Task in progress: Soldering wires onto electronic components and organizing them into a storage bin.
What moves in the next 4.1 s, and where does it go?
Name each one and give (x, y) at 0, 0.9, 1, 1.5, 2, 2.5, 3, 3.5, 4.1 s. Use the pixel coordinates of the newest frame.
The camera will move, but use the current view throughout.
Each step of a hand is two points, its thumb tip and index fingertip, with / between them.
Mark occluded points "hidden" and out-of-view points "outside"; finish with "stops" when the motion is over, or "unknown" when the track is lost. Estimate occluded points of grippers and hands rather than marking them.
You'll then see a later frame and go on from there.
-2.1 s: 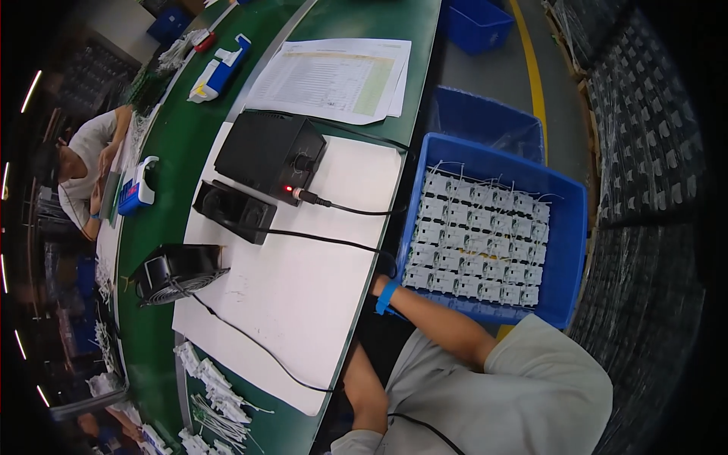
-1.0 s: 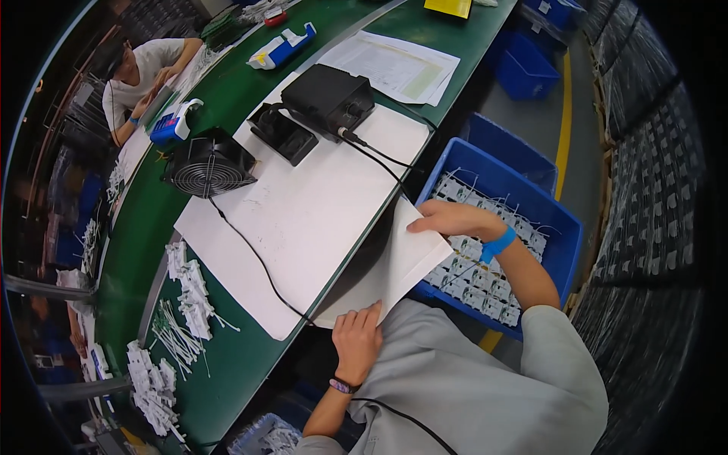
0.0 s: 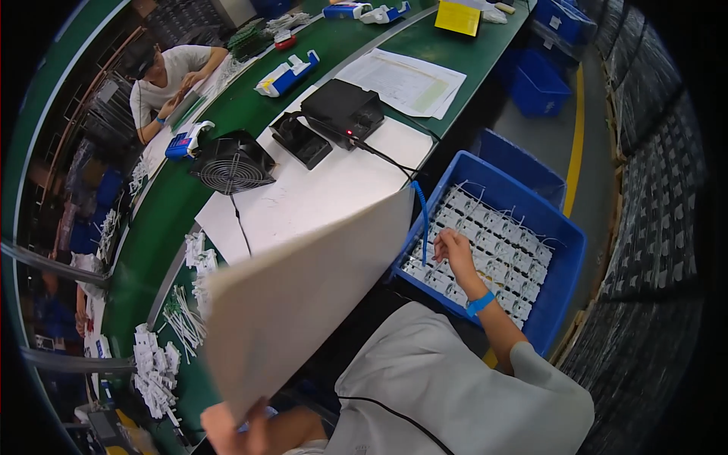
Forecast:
white foam sheet: (298, 296) (324, 169) (404, 132) (543, 244) (498, 242) (488, 240) (481, 251) (477, 252) (450, 248)
left hand: (264, 402)/(259, 390) (96, 347)/(73, 331) (139, 234)/(105, 219) (462, 257)/(447, 224) (434, 283)/(420, 289) (459, 269)/(458, 236) (457, 274)/(447, 247) (463, 281)/(455, 256) (235, 324)/(215, 328)
right hand: (442, 228)/(435, 241) (482, 244)/(482, 225) (542, 240)/(541, 226) (581, 297)/(584, 296) (543, 294)/(550, 292) (521, 286)/(539, 279) (473, 230)/(492, 213) (486, 231)/(494, 210) (377, 316)/(375, 317)

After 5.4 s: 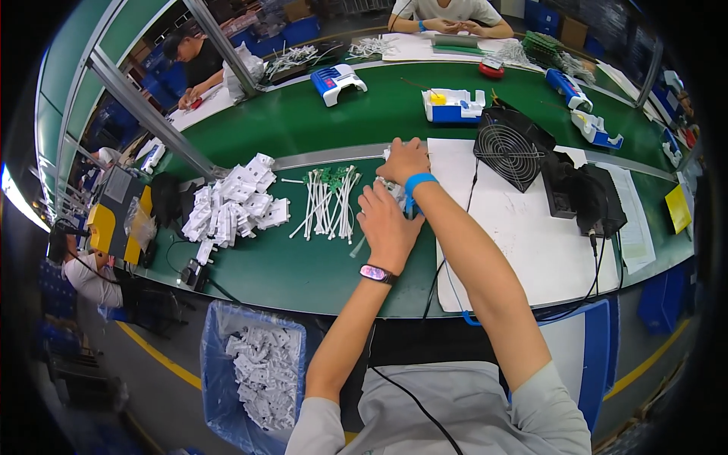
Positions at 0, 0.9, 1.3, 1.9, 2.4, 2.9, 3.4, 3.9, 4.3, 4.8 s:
stack of white wired components: (392, 157) (411, 115) (416, 163) (429, 155) (554, 278) (570, 367) (510, 348) (506, 343) (508, 341) (513, 343)
stack of white wired components: (390, 196) (390, 203) (398, 204) (381, 195) (354, 232) (451, 292) (463, 286) (473, 281) (465, 290) (462, 291)
left hand: (415, 212)/(377, 182) (402, 211)/(369, 181) (410, 211)/(387, 194) (405, 201)/(373, 173) (306, 243)/(318, 194) (410, 301)/(423, 240) (440, 285)/(435, 246) (454, 281)/(445, 243) (447, 287)/(434, 249) (439, 294)/(429, 252)
right hand: (381, 169)/(398, 144) (400, 140)/(419, 107) (404, 176)/(424, 151) (425, 141)/(434, 132) (579, 274)/(548, 218) (561, 362)/(572, 357) (498, 358)/(512, 343) (495, 351)/(508, 335) (502, 351)/(514, 335) (520, 344)/(537, 333)

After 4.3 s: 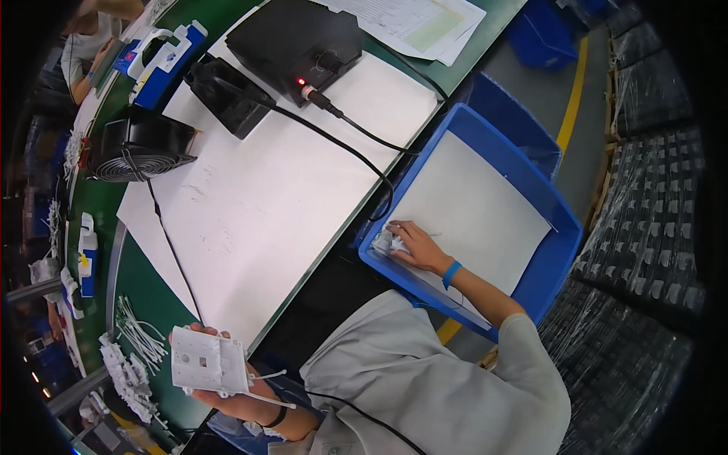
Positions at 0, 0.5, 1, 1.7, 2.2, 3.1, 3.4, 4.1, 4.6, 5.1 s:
stack of white wired components: (209, 362) (208, 366) (272, 344) (408, 240) (418, 254) (417, 257) (408, 259) (392, 247) hidden hidden
white wired component: hidden hidden hidden (455, 200) (431, 199) (422, 197) (422, 197) (422, 197) (422, 197) hidden
white wired component: hidden hidden hidden hidden hidden (455, 172) (446, 164) (439, 177) (440, 172) hidden
left hand: (185, 393)/(174, 339) (188, 401)/(174, 345) (312, 360)/(249, 304) (434, 244)/(401, 223) (434, 261)/(407, 239) (446, 263)/(430, 245) (431, 262)/(417, 248) (411, 250)/(399, 235) (417, 243)/(407, 230) (396, 349)/(381, 311)
right hand: (395, 253)/(390, 228) (408, 224)/(416, 199) (420, 223)/(423, 204) (457, 205)/(456, 196) (427, 197)/(436, 189) (463, 171)/(463, 165) (444, 170)/(457, 155) (438, 190)/(440, 175) (417, 231)/(406, 215) (417, 278)/(416, 264)

